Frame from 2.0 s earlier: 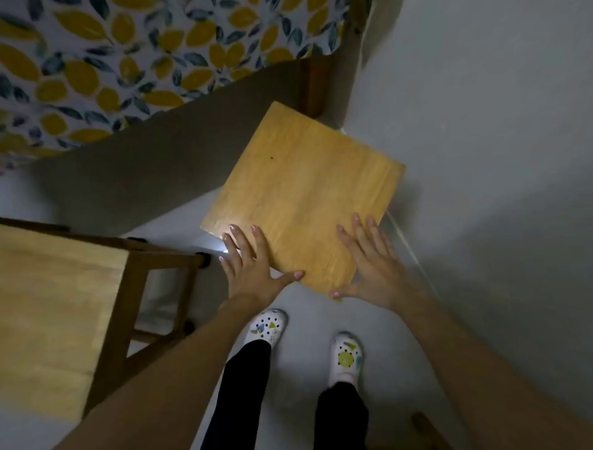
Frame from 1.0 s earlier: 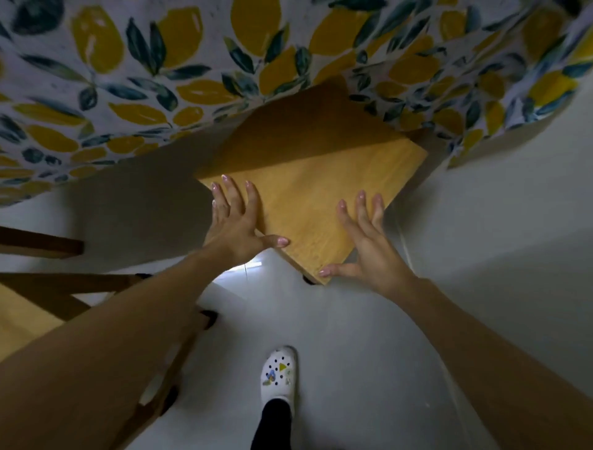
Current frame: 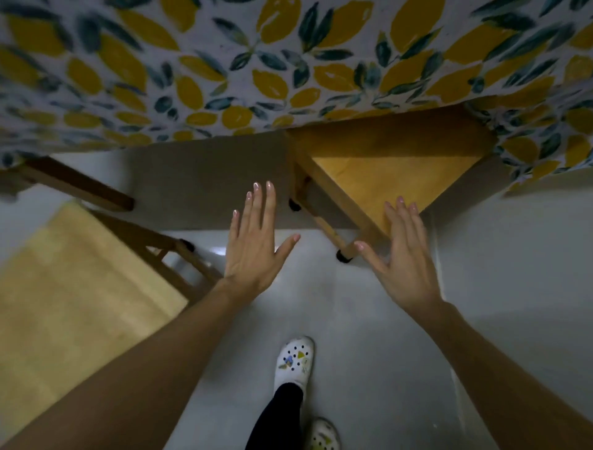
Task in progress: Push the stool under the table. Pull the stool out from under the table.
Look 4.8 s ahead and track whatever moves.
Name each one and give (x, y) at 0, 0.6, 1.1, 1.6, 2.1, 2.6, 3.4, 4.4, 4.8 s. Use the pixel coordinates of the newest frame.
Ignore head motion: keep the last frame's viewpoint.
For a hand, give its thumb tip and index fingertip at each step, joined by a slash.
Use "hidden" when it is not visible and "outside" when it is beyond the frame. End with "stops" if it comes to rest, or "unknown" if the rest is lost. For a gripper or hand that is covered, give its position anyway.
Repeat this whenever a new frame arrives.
square wooden stool: (79, 302) (79, 302) (166, 257) (162, 225) (154, 176) (137, 188) (137, 188) hidden hidden
left hand: (299, 229)/(267, 184) (42, 437)/outside outside (31, 339)/outside (68, 224)/(28, 195) outside unknown
right hand: (359, 242)/(388, 203) (145, 424)/(170, 350) (52, 426)/(103, 365) (55, 341)/(112, 283) (88, 224)/(122, 174) outside unknown

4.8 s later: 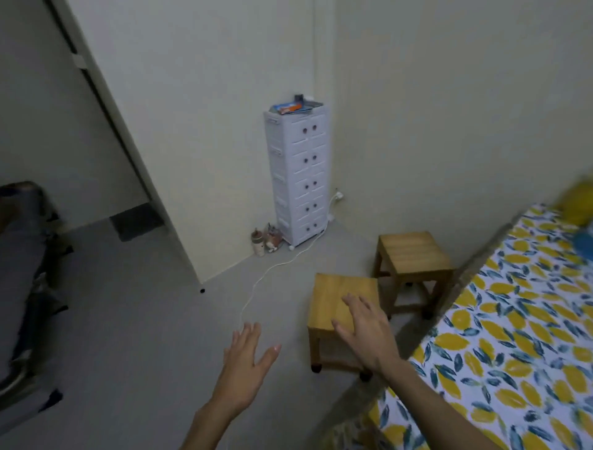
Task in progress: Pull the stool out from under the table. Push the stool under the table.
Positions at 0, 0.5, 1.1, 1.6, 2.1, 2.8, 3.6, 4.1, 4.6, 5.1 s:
square wooden stool: (413, 260) (413, 260) (413, 260) (413, 260) (413, 260) (427, 268) (470, 284) stops
left hand: (276, 342)/(255, 319) (289, 227)/(285, 215) (302, 180)/(307, 172) (339, 181)/(350, 177) (378, 219)/(387, 217) (405, 244)/(414, 243) (445, 257)/(454, 253) (398, 261)/(412, 257) (338, 277)/(358, 284) (336, 281)/(359, 286)
right hand: (335, 318)/(343, 296) (331, 226)/(346, 220) (333, 188)/(348, 188) (355, 198)/(369, 203) (388, 237)/(398, 244) (411, 256)/(424, 262) (456, 267)/(470, 273) (394, 268)/(405, 280) (328, 283)/(332, 300) (324, 285)/(331, 305)

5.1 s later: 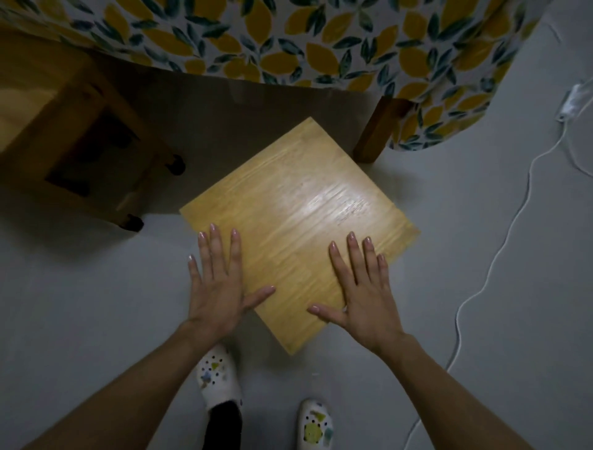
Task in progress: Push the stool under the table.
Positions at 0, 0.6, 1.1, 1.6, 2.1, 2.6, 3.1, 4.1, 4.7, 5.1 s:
square wooden stool: (56, 121) (56, 121) (56, 121) (56, 121) (56, 121) (81, 117) (91, 122) (107, 115) (93, 121) (53, 133)
square wooden stool: (301, 230) (300, 135) (304, 125) (309, 129) (357, 176) stops
left hand: (274, 284)/(233, 233) (276, 151)/(237, 111) (280, 111)/(242, 80) (270, 118)/(243, 81) (12, 111)/(15, 93) outside outside outside outside (150, 119)/(147, 76)
right hand: (309, 304)/(335, 245) (308, 164)/(329, 120) (311, 127)/(329, 85) (301, 123)/(326, 81) (78, 145)/(119, 98) outside outside outside outside/(32, 78) (197, 137)/(235, 99)

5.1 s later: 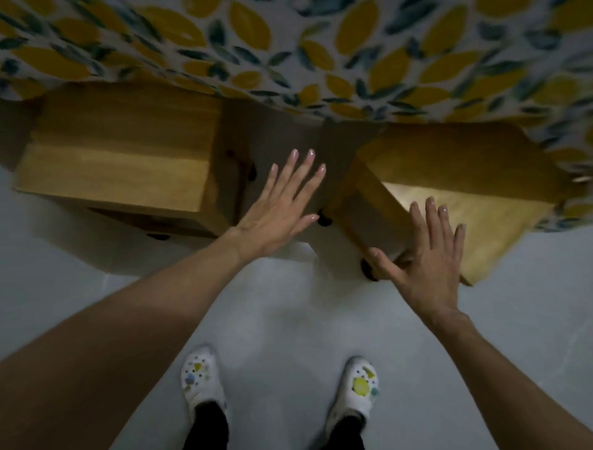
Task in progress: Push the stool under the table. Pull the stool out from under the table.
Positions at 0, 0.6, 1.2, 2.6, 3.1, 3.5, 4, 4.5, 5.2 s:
square wooden stool: (454, 195) (427, 183) (423, 178) (496, 194) outside outside outside hidden hidden
left hand: (315, 215)/(320, 168) (421, 225)/(429, 172) (429, 223)/(431, 171) (500, 244)/(480, 198) (540, 221)/(529, 182) unknown
right hand: (373, 246)/(415, 203) (420, 233)/(466, 207) (430, 233)/(467, 202) (530, 252)/(535, 201) outside unknown

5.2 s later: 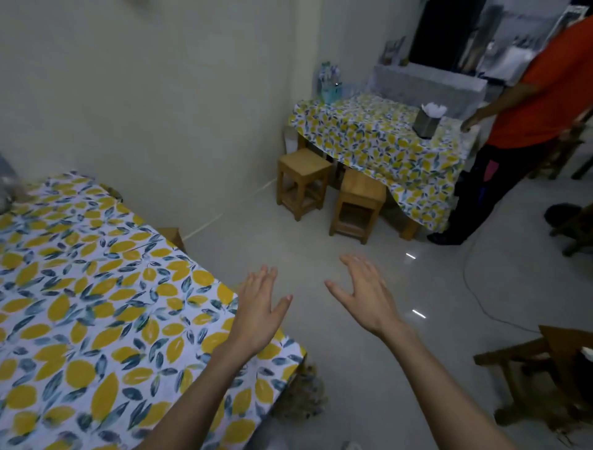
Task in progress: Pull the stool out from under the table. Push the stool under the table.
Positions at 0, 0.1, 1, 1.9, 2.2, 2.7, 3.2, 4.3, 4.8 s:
square wooden stool: (170, 238) (170, 238) (170, 238) (170, 238) (170, 238) (150, 242) (157, 239) (144, 236) (144, 237)
left hand: (288, 290)/(272, 262) (295, 267)/(278, 243) (249, 162)/(229, 161) (199, 178)/(183, 192) (181, 226)/(165, 234) (170, 249)/(158, 257) (187, 231)/(177, 241) (165, 230)/(154, 243) (165, 231)/(153, 244)
right hand: (329, 279)/(343, 255) (334, 254)/(343, 233) (254, 142)/(245, 133) (184, 165)/(167, 168) (177, 212)/(161, 216) (176, 244)/(157, 244) (183, 228)/(166, 232) (159, 226)/(137, 233) (159, 225)/(136, 233)

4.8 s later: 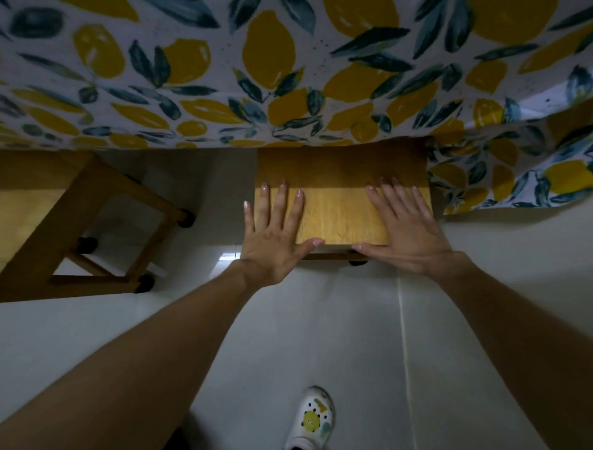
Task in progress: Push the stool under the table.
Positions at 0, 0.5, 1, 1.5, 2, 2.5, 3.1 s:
square wooden stool: (341, 190) (385, 202) stops
square wooden stool: (60, 218) (60, 218) (130, 187) (130, 184) (113, 201) (98, 192) (97, 196)
left hand: (318, 238)/(298, 192) (69, 239)/(61, 197) outside outside outside outside outside
right hand: (355, 242)/(373, 184) (140, 257)/(185, 211) outside outside outside outside outside

